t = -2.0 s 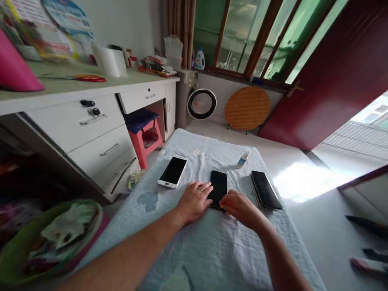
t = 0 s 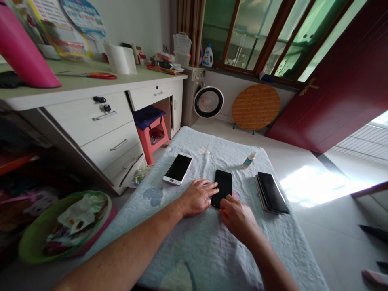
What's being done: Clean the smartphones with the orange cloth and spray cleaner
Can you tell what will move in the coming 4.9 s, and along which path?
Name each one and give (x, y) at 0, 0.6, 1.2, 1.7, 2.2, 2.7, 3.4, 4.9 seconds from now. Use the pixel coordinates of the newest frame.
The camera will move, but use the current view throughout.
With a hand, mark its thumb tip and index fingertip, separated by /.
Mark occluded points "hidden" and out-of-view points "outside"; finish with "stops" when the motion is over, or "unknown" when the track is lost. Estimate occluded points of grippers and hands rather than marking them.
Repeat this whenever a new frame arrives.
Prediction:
left hand: (211, 202)/(220, 191) (210, 203)/(220, 191) (210, 203)/(220, 191) (215, 211)/(220, 191) (215, 207)/(221, 191) (217, 207)/(221, 191) (213, 206)/(221, 192) (213, 207)/(220, 191)
right hand: (224, 210)/(223, 212) (220, 207)/(217, 210) (223, 207)/(221, 209) (225, 213)/(223, 214) (231, 210)/(230, 213) (217, 206)/(217, 210) (233, 210)/(231, 212) (238, 210)/(235, 211)

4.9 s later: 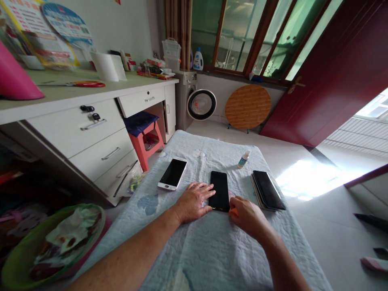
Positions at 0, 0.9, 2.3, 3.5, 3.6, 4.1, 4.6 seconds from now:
small orange cloth: hidden (231, 201) (225, 203) hidden hidden (231, 195) (222, 196)
left hand: (211, 210)/(217, 193) (212, 207)/(215, 190) (210, 192)/(207, 176) (214, 217)/(224, 199) (213, 217)/(222, 200) (214, 215)/(217, 193) (212, 214)/(215, 192)
right hand: (235, 211)/(233, 212) (231, 198)/(226, 192) (221, 202)/(217, 194) (232, 201)/(227, 195) (231, 201)/(225, 195) (227, 197)/(226, 193) (219, 200)/(215, 197)

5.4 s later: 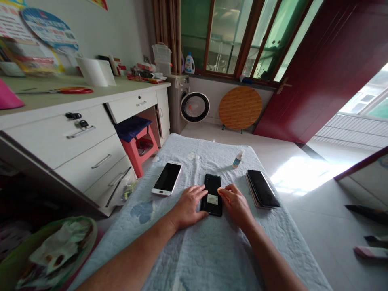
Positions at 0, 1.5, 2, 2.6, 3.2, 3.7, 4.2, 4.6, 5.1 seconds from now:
small orange cloth: (221, 192) (222, 199) (227, 207) (223, 190) (226, 211) (226, 196) (227, 199) (224, 183) hidden
right hand: (221, 193)/(216, 193) (223, 202)/(216, 203) (226, 208)/(221, 212) (224, 192)/(219, 190) (227, 212)/(223, 216) (225, 196)/(221, 200) (226, 201)/(222, 200) (225, 185)/(220, 183) (218, 176)/(213, 176)

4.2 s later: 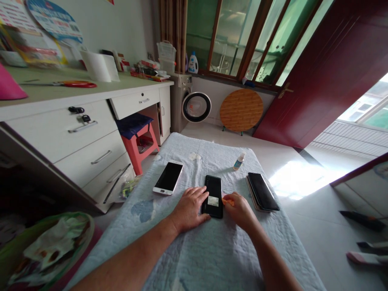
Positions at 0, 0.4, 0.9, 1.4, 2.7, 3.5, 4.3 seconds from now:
small orange cloth: (227, 201) (225, 184) hidden hidden (228, 209) (217, 180) hidden
right hand: (227, 203)/(222, 202) (225, 187)/(221, 184) (219, 178)/(214, 177) (212, 175)/(207, 175) (227, 211)/(222, 211) (221, 183)/(215, 183) (205, 184)/(203, 185)

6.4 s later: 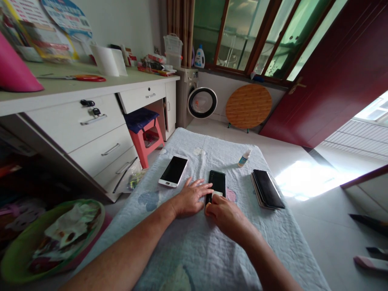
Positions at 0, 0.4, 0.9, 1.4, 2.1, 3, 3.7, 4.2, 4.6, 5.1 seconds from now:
small orange cloth: (209, 207) (213, 209) (218, 212) (224, 206) (218, 189) (215, 174) (218, 172) (212, 174) (211, 172) (223, 173)
left hand: (201, 204)/(216, 193) (206, 199)/(216, 194) (202, 202)/(216, 194) (209, 208)/(216, 194) stops
right hand: (210, 212)/(209, 218) (208, 207)/(205, 211) (220, 210)/(218, 212) (224, 205)/(221, 208) (220, 191)/(215, 192) (220, 180)/(211, 174) (218, 177)/(214, 170) (214, 181)/(208, 176) (212, 180)/(208, 172) (224, 180)/(221, 173)

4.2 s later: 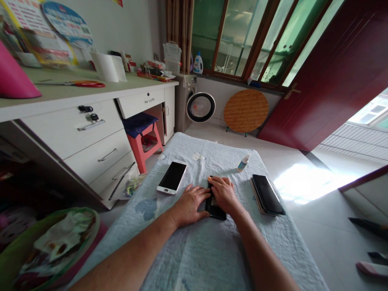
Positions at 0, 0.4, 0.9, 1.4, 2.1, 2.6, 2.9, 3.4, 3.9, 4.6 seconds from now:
small orange cloth: (211, 179) (211, 178) (222, 178) (220, 184) (216, 182) (209, 204) (213, 201) (220, 189) (209, 209) (220, 189)
left hand: (211, 217)/(215, 194) (210, 216)/(215, 194) (210, 217)/(214, 195) (210, 217)/(214, 195) (210, 217)/(214, 196) (210, 215)/(210, 185) (210, 216)/(211, 187) (210, 216)/(212, 188) (212, 216)/(211, 191) (210, 218)/(213, 194)
right hand: (213, 187)/(207, 181) (212, 186)/(207, 178) (223, 185)/(220, 178) (224, 189)/(216, 186) (217, 182)/(212, 182) (213, 204)/(206, 209) (217, 202)/(211, 203) (220, 189)/(217, 190) (215, 208)/(208, 213) (222, 189)/(219, 189)

